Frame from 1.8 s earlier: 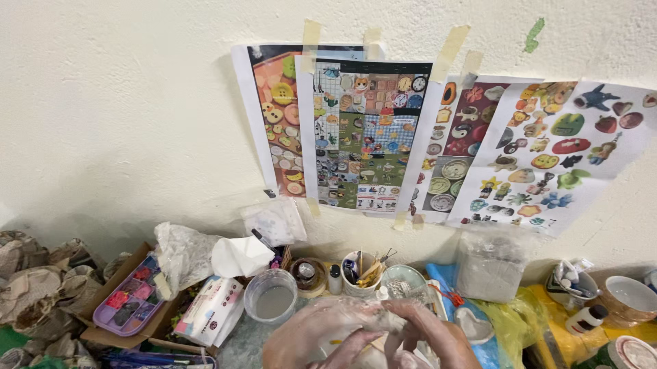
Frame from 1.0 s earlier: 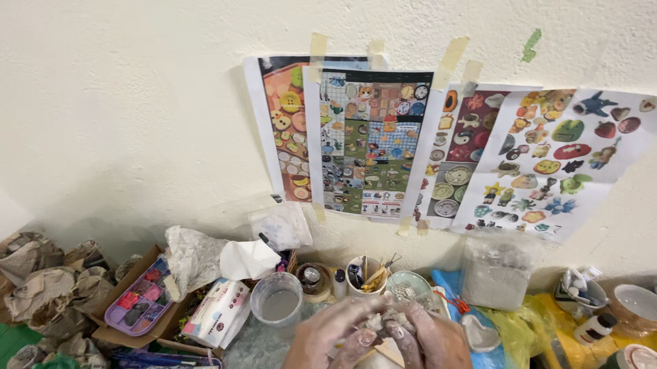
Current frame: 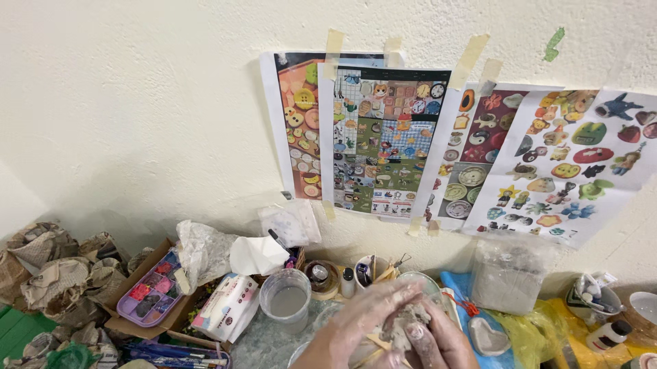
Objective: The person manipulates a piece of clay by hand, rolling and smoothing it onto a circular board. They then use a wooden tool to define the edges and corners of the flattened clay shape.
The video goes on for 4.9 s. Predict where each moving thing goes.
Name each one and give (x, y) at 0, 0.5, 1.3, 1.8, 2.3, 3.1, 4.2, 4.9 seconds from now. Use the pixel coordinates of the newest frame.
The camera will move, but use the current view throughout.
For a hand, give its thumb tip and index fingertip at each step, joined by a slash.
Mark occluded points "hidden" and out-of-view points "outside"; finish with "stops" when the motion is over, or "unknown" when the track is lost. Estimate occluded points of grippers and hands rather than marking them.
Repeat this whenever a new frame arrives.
small smooth gray clay piece: (402, 323) (397, 349) (393, 338) (391, 316) (428, 348) hidden (411, 335) (416, 344)
left hand: (400, 350)/(408, 285) (389, 368)/(410, 329) (390, 343)/(390, 336) (382, 320)/(415, 294) (425, 347)/(432, 302) (394, 323)/(398, 313) (396, 327)/(392, 289) (400, 342)/(394, 322)
right hand: (416, 327)/(409, 295) (401, 327)/(400, 312) (395, 337)/(390, 310) (406, 327)/(398, 328) (408, 350)/(414, 297) (391, 313)/(396, 287) (385, 353)/(405, 305) (407, 345)/(414, 322)

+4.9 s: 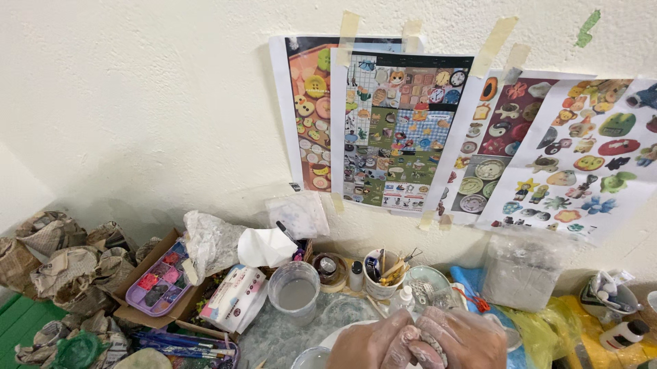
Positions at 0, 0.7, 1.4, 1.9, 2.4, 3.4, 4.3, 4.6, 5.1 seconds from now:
small smooth gray clay piece: (426, 340) (406, 331) (424, 316) (437, 321) (437, 309) hidden hidden hidden hidden
left hand: (410, 338)/(403, 317) (412, 334)/(406, 303) (398, 319)/(396, 308) (397, 316)/(397, 312) (392, 315)/(382, 279) (375, 346)/(383, 328) (366, 335)/(358, 330) (367, 334)/(360, 330) (343, 330)/(340, 327)
right hand: (416, 341)/(423, 318) (427, 333)/(415, 327) (450, 314)/(433, 328) (470, 317)/(452, 347) (440, 327)/(420, 308) (406, 351)/(410, 336) (398, 347)/(398, 334) (407, 344)/(402, 326) (408, 350)/(410, 342)

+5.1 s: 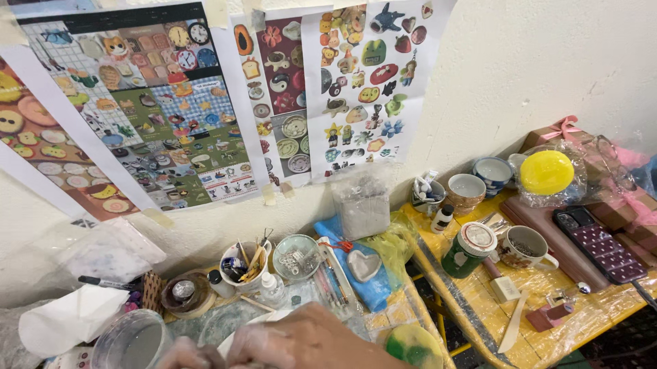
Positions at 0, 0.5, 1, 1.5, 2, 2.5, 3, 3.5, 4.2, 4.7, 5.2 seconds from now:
small smooth gray clay piece: hidden hidden (258, 328) (264, 335) (270, 342) (293, 292) (389, 351) hidden hidden hidden hidden
left hand: (226, 347)/(222, 345) (215, 343)/(222, 322) (200, 347)/(202, 336) (209, 338)/(221, 316) outside/(163, 364) outside/(302, 365) (331, 365)/(330, 327) (292, 356)/(329, 328) outside outside/(270, 351) outside/(270, 329)
right hand: outside/(243, 360) (266, 330)/(264, 334) (247, 345)/(243, 339) (284, 302)/(272, 325) (264, 350)/(247, 336) (293, 333)/(310, 329) (383, 346)/(370, 320) outside outside outside/(279, 349) outside/(329, 334)

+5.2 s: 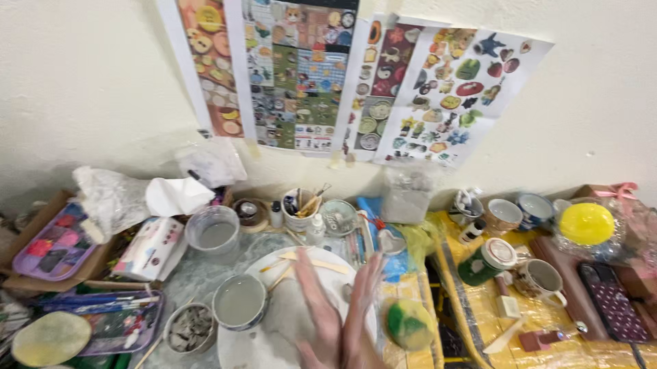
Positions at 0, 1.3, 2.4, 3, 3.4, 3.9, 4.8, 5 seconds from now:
small smooth gray clay piece: hidden hidden (323, 346) (347, 360) outside outside outside outside
left hand: (307, 300)/(318, 242) (384, 339)/(387, 257) (295, 291)/(340, 269) (331, 357)/(345, 346) outside outside outside outside
right hand: (311, 315)/(361, 259) (325, 332)/(329, 268) (345, 313)/(353, 287) outside/(355, 348) outside/(344, 364) outside outside outside

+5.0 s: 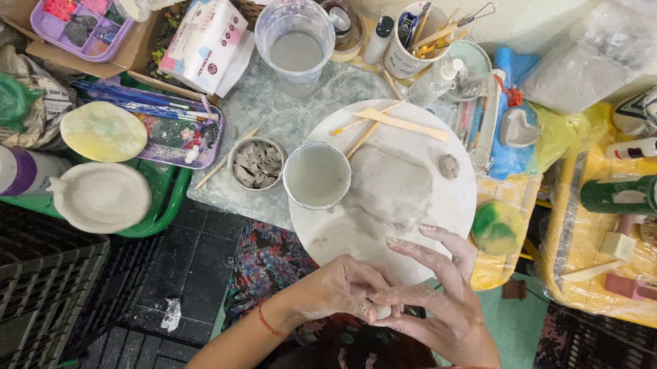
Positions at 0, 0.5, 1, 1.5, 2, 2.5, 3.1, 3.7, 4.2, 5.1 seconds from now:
small smooth gray clay piece: (381, 310) (396, 295) (409, 283) (387, 263) (382, 259) (372, 264) (383, 267) (396, 260) (406, 268) (358, 246)
left hand: (371, 318)/(389, 304) (369, 300)/(368, 298) (401, 255)/(418, 250) (374, 272)/(381, 243) (371, 264)/(374, 245) (362, 287)/(365, 258) (374, 279)/(375, 259) (386, 274)/(392, 248) (400, 279)/(405, 258) (359, 256)/(356, 239)
right hand: (376, 321)/(382, 292) (388, 305)/(369, 281) (419, 275)/(431, 252) (391, 281)/(410, 260) (378, 271)/(397, 251) (377, 283)/(396, 257) (385, 286)/(390, 260) (398, 282)/(404, 256) (394, 277)/(410, 263) (417, 146)/(428, 127)

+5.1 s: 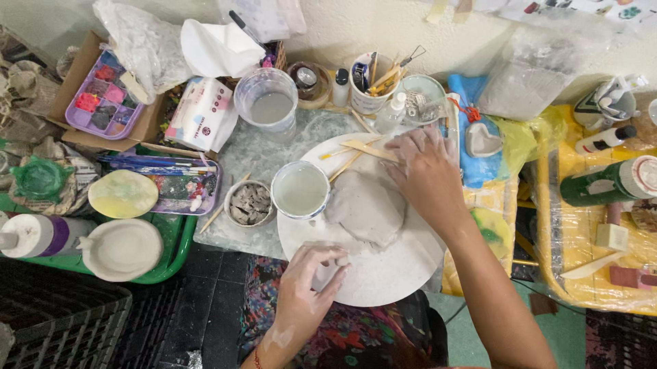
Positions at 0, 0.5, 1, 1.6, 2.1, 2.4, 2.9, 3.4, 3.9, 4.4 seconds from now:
flat wooden modeling knife: (374, 152) (387, 187) (360, 208) (310, 226) (319, 237) (319, 248) (302, 272) (291, 281) (292, 287) (323, 261)
left hand: (346, 270)/(339, 254) (356, 279)/(348, 253) (330, 264)/(326, 249) (258, 236)/(214, 204) (271, 222)/(218, 187) (295, 272)/(250, 234) (303, 294)/(288, 282) (304, 294)/(292, 284) (301, 293)/(294, 280) (242, 216)/(241, 206)
right hand: (384, 165)/(391, 148) (412, 202)/(404, 196) (387, 219)/(385, 203) (354, 230)/(345, 217) (351, 243)/(354, 236) (338, 267)/(346, 247) (332, 288)/(349, 253) (346, 276)/(353, 258) (356, 279)/(356, 273) (368, 260)/(366, 247)

